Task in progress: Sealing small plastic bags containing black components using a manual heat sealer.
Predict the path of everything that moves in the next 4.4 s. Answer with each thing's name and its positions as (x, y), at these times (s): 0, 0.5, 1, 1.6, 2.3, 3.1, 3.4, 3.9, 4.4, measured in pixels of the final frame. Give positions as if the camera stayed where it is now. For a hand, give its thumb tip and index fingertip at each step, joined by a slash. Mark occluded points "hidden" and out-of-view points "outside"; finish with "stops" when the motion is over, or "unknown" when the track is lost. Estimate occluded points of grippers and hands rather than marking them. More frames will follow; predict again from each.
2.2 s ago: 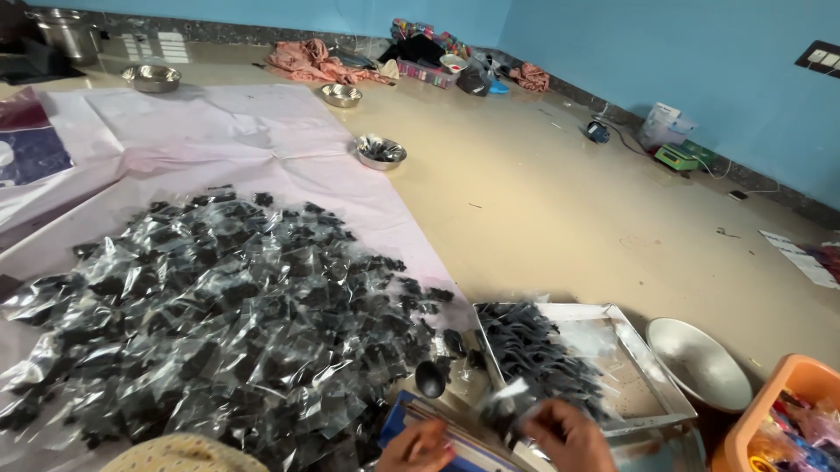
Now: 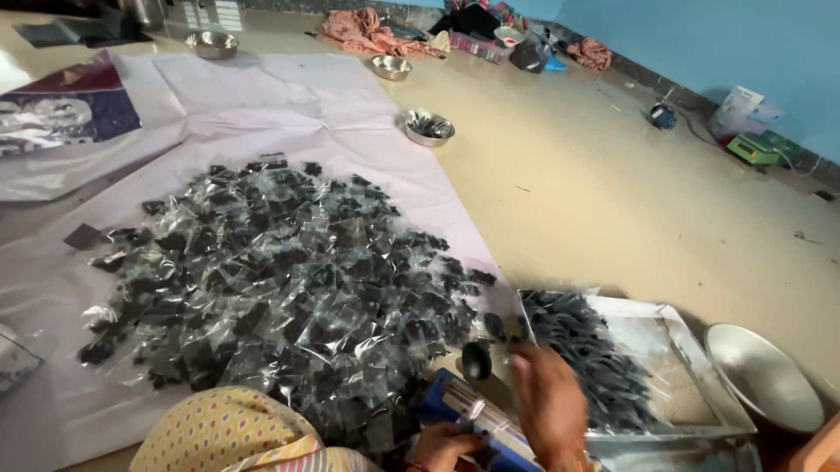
blue manual heat sealer with black-knobbed lever: (496, 422) (471, 411) (469, 410) (488, 412) (507, 416) stops
small clear bag of black parts: (480, 430) (462, 420) (461, 422) (463, 430) (475, 437) (435, 371) hidden hidden hidden
small clear bag of black parts: hidden hidden hidden hidden hidden hidden (612, 393) (496, 432) (494, 421)
left hand: (477, 438)/(476, 435) (477, 425)/(476, 420) (477, 416)/(474, 418) (470, 423)/(468, 422) (472, 446)/(470, 439) (423, 365)/(420, 366) (385, 341)/(339, 336) (487, 420)/(495, 417) (481, 414)/(487, 413)
right hand: (516, 368)/(516, 358) (435, 337)/(448, 350) (428, 337)/(440, 350) (473, 335)/(473, 335) (493, 437)/(497, 445) (601, 417)/(599, 403) (625, 386)/(627, 382) (517, 414)/(529, 402) (517, 421)/(531, 404)

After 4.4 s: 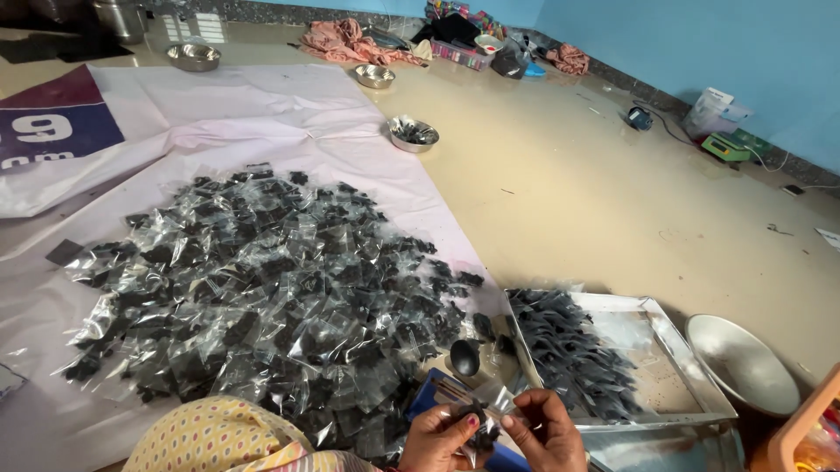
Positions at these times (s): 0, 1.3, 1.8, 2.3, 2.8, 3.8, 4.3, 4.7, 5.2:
blue manual heat sealer with black-knobbed lever: (493, 414) (493, 414) (480, 415) (467, 406) (469, 411) (495, 414) stops
small clear bag of black parts: (483, 422) (475, 447) (474, 439) (464, 431) (460, 432) hidden hidden hidden hidden
small clear bag of black parts: hidden hidden hidden hidden hidden (588, 403) (583, 400) (493, 429) (490, 433)
left hand: (471, 416)/(476, 415) (469, 442)/(469, 437) (471, 425)/(467, 428) (472, 418)/(467, 421) (464, 419)/(466, 426) (424, 441)/(414, 421) (458, 437)/(458, 432) (493, 445)/(499, 436) (485, 433)/(496, 434)
right hand: (506, 421)/(518, 404) (504, 428)/(503, 426) (441, 338)/(450, 348) (426, 340)/(438, 350) (425, 340)/(435, 352) (583, 412)/(582, 398) (601, 391)/(601, 384) (530, 415)/(534, 412) (508, 445)/(504, 435)

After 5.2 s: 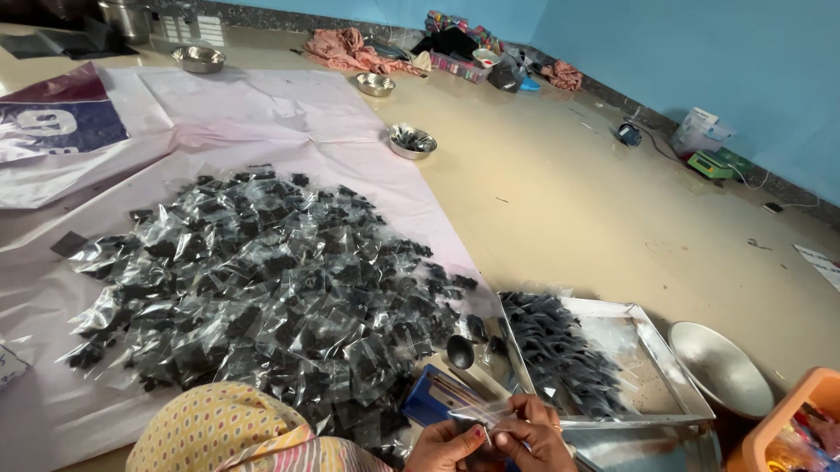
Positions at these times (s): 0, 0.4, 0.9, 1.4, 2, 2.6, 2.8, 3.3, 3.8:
blue manual heat sealer with black-knobbed lever: (483, 406) (483, 406) (483, 406) (483, 406) (483, 406) (483, 406) (478, 414) (462, 403) (463, 404)
small clear bag of black parts: (480, 427) (480, 444) (474, 444) (473, 446) (478, 421) (457, 436) (457, 434) (458, 418) (457, 412)
left hand: (476, 426)/(485, 428) (473, 422)/(484, 420) (466, 423)/(475, 423) (457, 413)/(472, 411) (469, 432)/(470, 421) (467, 436)/(469, 435) (468, 433)/(469, 434) (476, 419)/(475, 426) (474, 413)/(471, 422)
right hand: (497, 440)/(494, 430) (483, 446)/(472, 427) (478, 461)/(469, 449) (492, 439)/(486, 430) (491, 431)/(491, 429) (513, 388)/(517, 384) (468, 331)/(464, 325) (420, 329)/(436, 342) (416, 329)/(431, 342)

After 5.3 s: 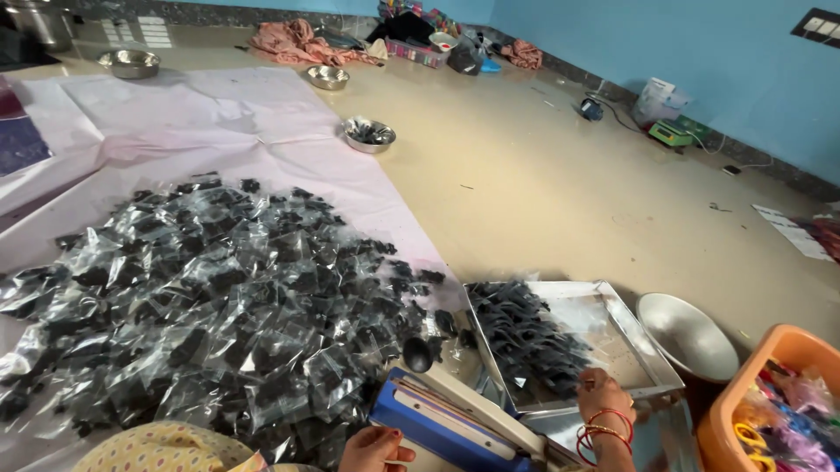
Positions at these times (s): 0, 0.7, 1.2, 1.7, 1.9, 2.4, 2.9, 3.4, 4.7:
blue manual heat sealer with black-knobbed lever: (457, 420) (457, 420) (457, 420) (457, 420) (457, 420) (457, 420) (457, 420) (457, 420) (426, 402)
small clear bag of black parts: (575, 382) (578, 376) (442, 422) (429, 419) (434, 424) (428, 442) (434, 444) (436, 439) (421, 409)
left hand: (397, 429)/(397, 435) (408, 437)/(409, 435) (438, 432)/(448, 423) (434, 428)/(446, 418) (432, 426)/(444, 419) (425, 419)/(430, 423) (431, 425)/(433, 424) (428, 425)/(428, 428) (427, 399)/(408, 401)
right hand: (580, 390)/(584, 374) (597, 362)/(600, 360) (474, 411)/(485, 388) (450, 429)/(445, 415) (453, 428)/(439, 419) (453, 441)/(449, 436) (458, 444)/(448, 430) (473, 425)/(477, 404) (376, 337)/(388, 346)

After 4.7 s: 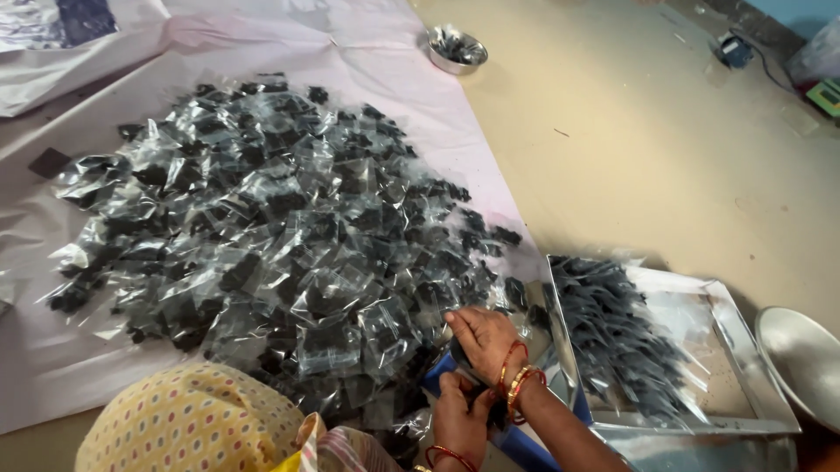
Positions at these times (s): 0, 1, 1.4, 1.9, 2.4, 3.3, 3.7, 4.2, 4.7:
blue manual heat sealer with black-knobbed lever: (496, 404) (537, 421) (537, 421) (537, 421) (537, 421) (537, 421) (538, 450) (514, 430) (506, 412)
small clear bag of black parts: hidden hidden (689, 411) (699, 420) (516, 447) (500, 426) (496, 432) (497, 420) (495, 412)
left hand: (492, 392)/(469, 388) (461, 409)/(452, 382) (393, 357)/(353, 332) (495, 430)/(496, 425) (525, 448)/(526, 439) (499, 422)/(496, 421) (507, 423)/(504, 426) (510, 409)/(502, 421) (510, 399)/(501, 411)
right hand: (450, 316)/(460, 327) (752, 392)/(735, 393) (684, 412)/(705, 409) (694, 412)/(704, 405) (538, 438)/(539, 422) (525, 425)/(530, 421) (565, 369)/(565, 353) (479, 333)/(493, 346) (467, 326)/(482, 339)

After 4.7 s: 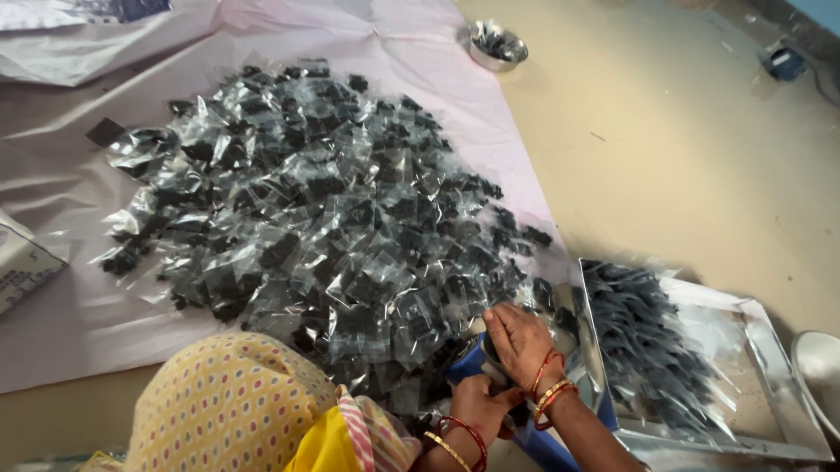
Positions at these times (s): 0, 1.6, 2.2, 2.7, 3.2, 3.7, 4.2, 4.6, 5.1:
blue manual heat sealer with black-knobbed lever: (520, 399) (562, 426) stops
small clear bag of black parts: (507, 401) (505, 442) hidden hidden hidden hidden hidden hidden hidden
small clear bag of black parts: hidden hidden hidden (449, 341) (484, 426) hidden hidden hidden hidden
small clear bag of black parts: hidden hidden hidden hidden hidden hidden (692, 426) (717, 440) (706, 430)
left hand: (523, 390)/(512, 400) (513, 419)/(511, 419) (395, 278)/(363, 250) (442, 329)/(436, 319) (493, 421)/(486, 417) (417, 326)/(393, 286) (462, 351)/(461, 342) (500, 406)/(496, 394) (517, 437)/(509, 424)
right hand: (486, 313)/(500, 327) (527, 430)/(525, 433) unknown

